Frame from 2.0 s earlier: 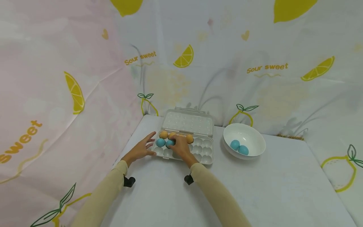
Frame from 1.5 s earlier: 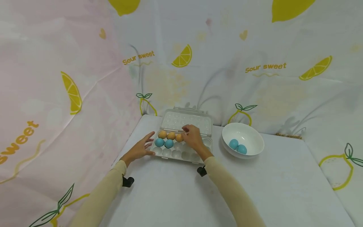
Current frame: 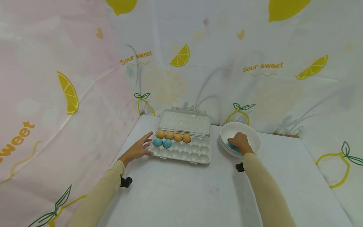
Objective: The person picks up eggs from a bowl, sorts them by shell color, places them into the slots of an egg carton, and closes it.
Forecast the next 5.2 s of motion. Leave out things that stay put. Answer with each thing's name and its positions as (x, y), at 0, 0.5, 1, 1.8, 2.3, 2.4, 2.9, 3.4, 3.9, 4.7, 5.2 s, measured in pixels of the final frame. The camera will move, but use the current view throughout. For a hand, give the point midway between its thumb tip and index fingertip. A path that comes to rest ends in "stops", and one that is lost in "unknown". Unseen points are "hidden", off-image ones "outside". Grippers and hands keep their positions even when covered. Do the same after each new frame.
blue egg: (232, 144) (229, 135) (222, 126) (189, 133) (177, 142) stops
right hand: (230, 140) (226, 132) (217, 125) (184, 132) (171, 142) (171, 142) (173, 141) (197, 127) (225, 131) (232, 145) (231, 142)

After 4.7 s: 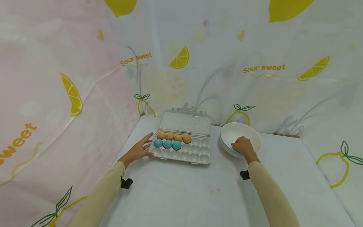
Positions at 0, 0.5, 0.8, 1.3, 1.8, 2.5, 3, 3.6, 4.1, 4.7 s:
blue egg: (235, 148) (234, 147) (233, 144) (222, 131) (203, 135) (187, 146) stops
right hand: (232, 146) (231, 143) (229, 139) (217, 129) (197, 133) (181, 144) (181, 145) (190, 138) (205, 121) (208, 125)

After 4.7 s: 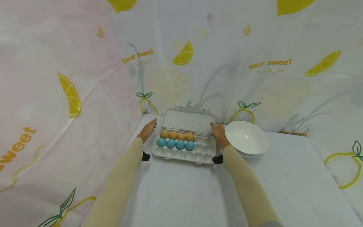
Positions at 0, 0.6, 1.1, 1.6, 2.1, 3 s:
white plastic egg carton lid: (188, 121) (188, 121) (188, 119) (188, 117) (187, 119) (184, 141)
left hand: (153, 121) (157, 116) (158, 114) (157, 112) (160, 104) (167, 140)
right hand: (212, 123) (210, 121) (213, 118) (214, 113) (209, 109) (196, 140)

